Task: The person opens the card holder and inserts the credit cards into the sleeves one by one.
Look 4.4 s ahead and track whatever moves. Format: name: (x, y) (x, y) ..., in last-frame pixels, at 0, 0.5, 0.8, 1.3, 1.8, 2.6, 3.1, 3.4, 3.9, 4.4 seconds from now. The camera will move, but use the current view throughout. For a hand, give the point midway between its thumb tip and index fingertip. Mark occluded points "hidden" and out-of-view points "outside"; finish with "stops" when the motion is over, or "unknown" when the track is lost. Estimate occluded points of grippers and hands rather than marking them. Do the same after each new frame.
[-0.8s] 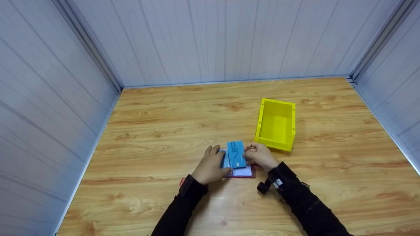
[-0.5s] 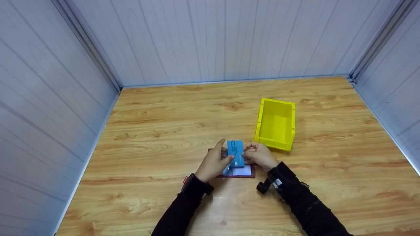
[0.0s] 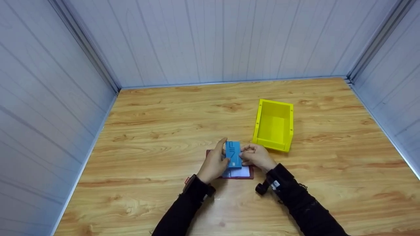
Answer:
blue VIP credit card: (233, 154) (224, 153) (223, 156) (227, 159) (223, 156) (225, 160) (229, 162) (231, 162) (236, 162) (237, 162)
left hand: (226, 146) (216, 146) (216, 149) (219, 153) (216, 149) (218, 154) (222, 156) (223, 159) (228, 163) (226, 163)

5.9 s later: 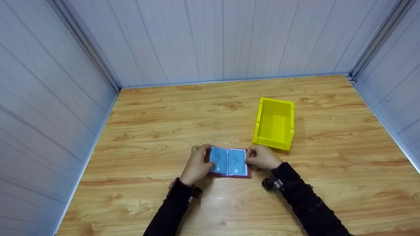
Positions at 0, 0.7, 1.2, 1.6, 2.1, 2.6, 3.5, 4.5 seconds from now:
red card holder: (228, 162) (235, 162) (234, 157) (234, 160) (236, 162) stops
left hand: (210, 153) (227, 149) (240, 158) (243, 159) (236, 163) (233, 163) stops
right hand: (244, 159) (242, 161) (244, 158) (248, 159) (255, 165) (254, 162) (236, 162) (237, 159)

